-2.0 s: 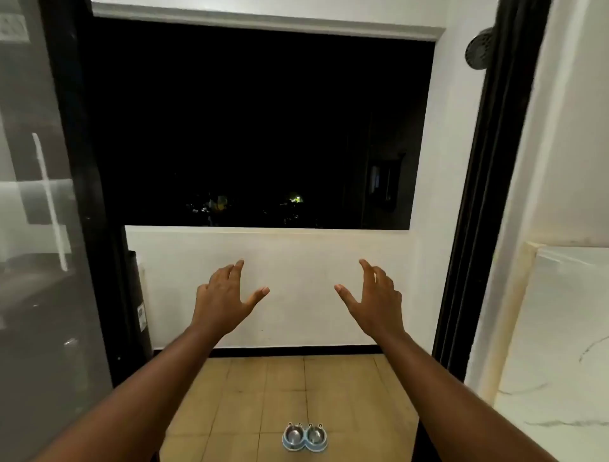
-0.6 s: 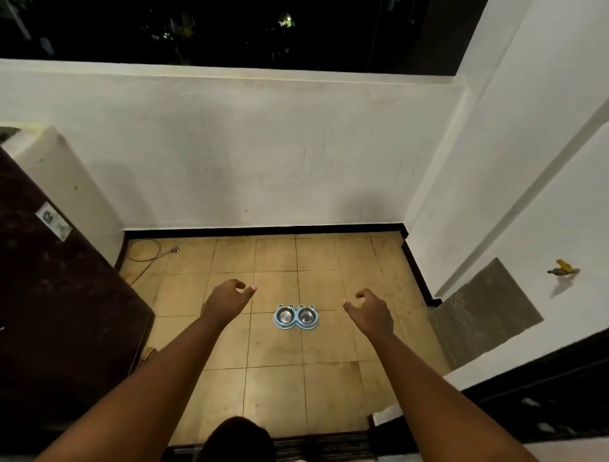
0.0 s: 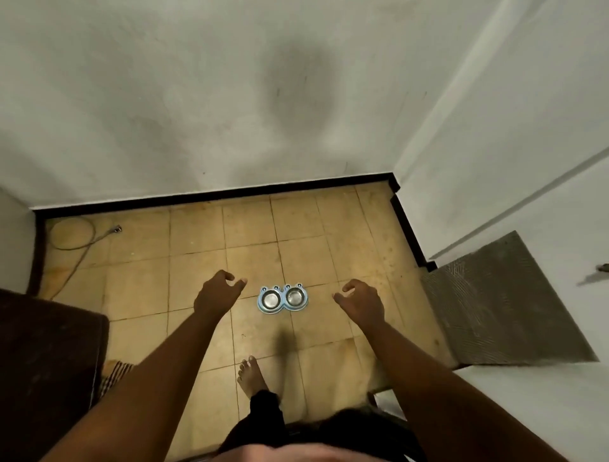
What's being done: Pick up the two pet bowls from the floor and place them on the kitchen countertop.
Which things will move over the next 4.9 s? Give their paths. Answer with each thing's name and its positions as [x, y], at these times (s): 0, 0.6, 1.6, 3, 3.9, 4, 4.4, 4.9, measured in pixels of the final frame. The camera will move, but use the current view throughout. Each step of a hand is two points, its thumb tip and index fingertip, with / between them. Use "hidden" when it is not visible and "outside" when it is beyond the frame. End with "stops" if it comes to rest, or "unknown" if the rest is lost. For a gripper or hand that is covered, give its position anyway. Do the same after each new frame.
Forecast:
steel pet bowl: [271, 300] [271, 300] [269, 301] [350, 278] outside outside outside outside
steel pet bowl: [295, 297] [295, 297] [302, 299] [400, 349] outside outside outside outside
left hand: [246, 275]/[232, 281] [264, 284]/[251, 287] [264, 305]/[260, 305] [337, 258]/[342, 257] outside outside outside outside
right hand: [331, 295]/[342, 294] [309, 288]/[316, 289] [310, 304]/[312, 303] [406, 377]/[409, 375] outside outside outside outside

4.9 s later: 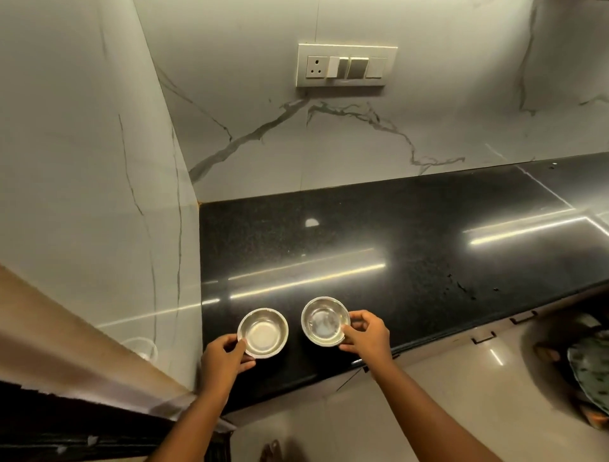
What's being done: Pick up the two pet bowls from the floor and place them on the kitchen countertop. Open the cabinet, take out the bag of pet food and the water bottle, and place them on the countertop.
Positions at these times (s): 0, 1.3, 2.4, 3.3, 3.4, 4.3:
left hand: [245, 342]/[244, 337] [450, 119]/[407, 108] outside outside outside outside
right hand: [344, 328]/[346, 321] [492, 105]/[497, 84] outside outside outside outside

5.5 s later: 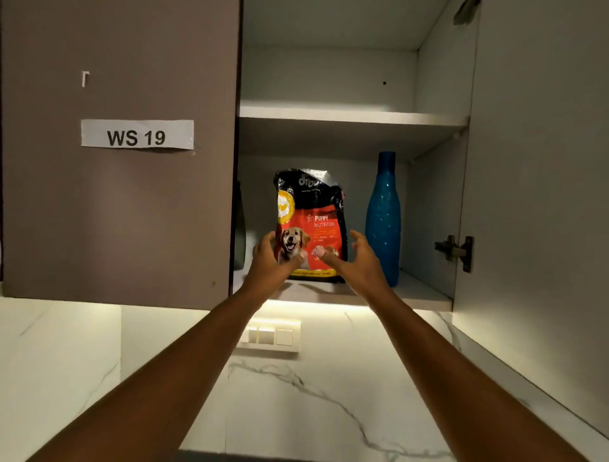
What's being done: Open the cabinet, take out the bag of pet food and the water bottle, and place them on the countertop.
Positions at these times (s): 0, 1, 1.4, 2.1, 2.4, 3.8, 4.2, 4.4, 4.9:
red and black pet food bag: [310, 225] [323, 207] [321, 254] outside outside outside stops
left hand: [305, 254]/[276, 231] [310, 254]/[285, 228] [277, 330]/[253, 276] outside outside [279, 309]/[281, 294] [340, 246]/[336, 236] [344, 240]/[339, 228] [338, 240]/[332, 226]
right hand: [321, 250]/[347, 229] [317, 251]/[348, 228] [290, 323]/[340, 281] outside outside [334, 329]/[353, 311] [366, 250]/[395, 229] [357, 242]/[394, 220] [361, 234]/[393, 217]

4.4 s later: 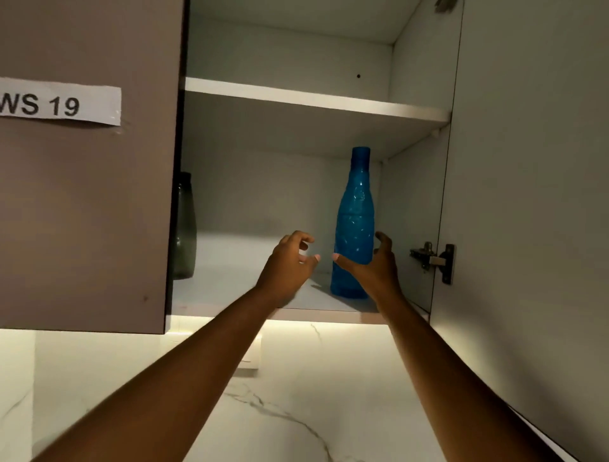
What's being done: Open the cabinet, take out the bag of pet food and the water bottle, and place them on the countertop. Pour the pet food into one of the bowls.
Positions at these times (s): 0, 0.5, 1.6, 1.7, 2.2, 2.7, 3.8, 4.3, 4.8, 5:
blue water bottle: [354, 227] [358, 222] outside outside outside outside outside stops
left hand: [319, 254]/[313, 240] [311, 255]/[305, 238] outside outside outside outside outside outside outside outside
right hand: [334, 256]/[375, 230] [339, 248]/[374, 228] outside outside outside outside outside outside outside outside

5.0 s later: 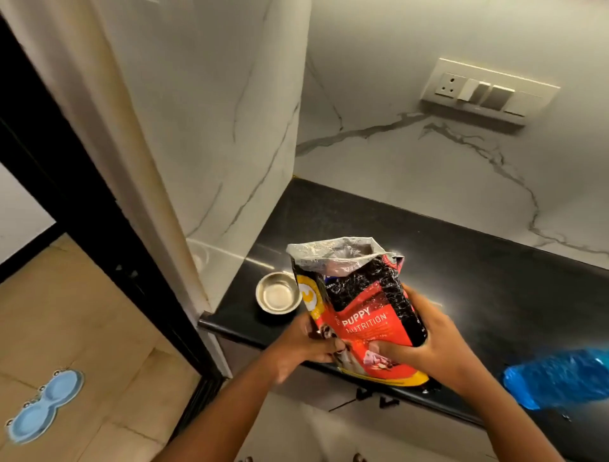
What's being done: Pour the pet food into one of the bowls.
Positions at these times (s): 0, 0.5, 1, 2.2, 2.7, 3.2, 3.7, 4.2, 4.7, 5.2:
red and black pet food bag: [359, 312] [311, 325] [307, 320] [316, 321] [317, 324] [317, 327] [319, 335] [316, 327] [311, 328] [311, 330]
left hand: [347, 348]/[342, 317] [319, 354]/[333, 340] [312, 344]/[329, 336] [326, 346]/[343, 341] [326, 348]/[345, 344] [327, 349]/[344, 344] [333, 360]/[345, 352] [331, 349]/[342, 341] stops
right hand: [373, 353]/[386, 283] [323, 346]/[339, 288] [316, 333]/[332, 285] [325, 330]/[339, 285] [329, 332]/[342, 288] [327, 335]/[339, 292] [335, 355]/[346, 306] [332, 346]/[342, 297] [327, 342]/[337, 302] [327, 341]/[340, 303]

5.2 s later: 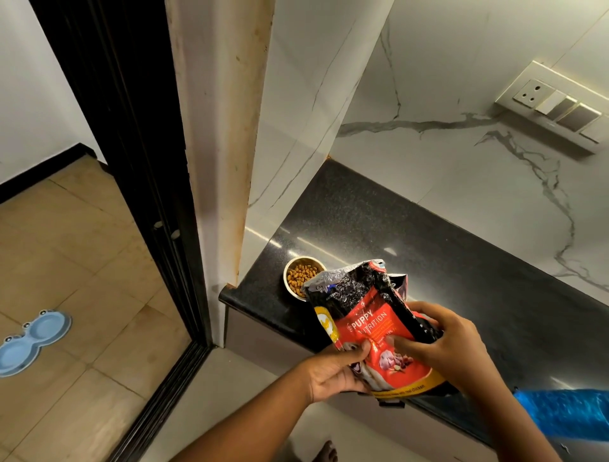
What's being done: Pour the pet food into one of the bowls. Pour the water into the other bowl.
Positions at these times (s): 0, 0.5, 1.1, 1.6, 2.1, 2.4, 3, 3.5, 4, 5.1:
red and black pet food bag: [373, 329] [377, 323] [387, 335] [448, 338] [513, 343] [514, 325] [500, 314] [494, 317] stops
blue water bottle: [566, 413] [566, 413] [566, 413] [566, 413] [566, 413] [566, 413] [566, 413] [566, 413] [566, 413] [475, 376]
left hand: [381, 351]/[384, 345] [382, 347]/[381, 340] [386, 359]/[382, 340] [438, 365]/[424, 325] [493, 366]/[472, 316] [500, 349]/[479, 303] [458, 340]/[448, 298] [468, 378]/[465, 366] [562, 418]/[553, 387] [442, 349]/[437, 334]
right hand: [388, 342]/[400, 304] [391, 343]/[404, 304] [409, 371]/[421, 325] [463, 389]/[485, 346] [505, 372]/[513, 351] [500, 349]/[519, 322] [487, 360]/[513, 333] [515, 425]/[536, 418] [606, 444]/outside [497, 422]/[515, 382]

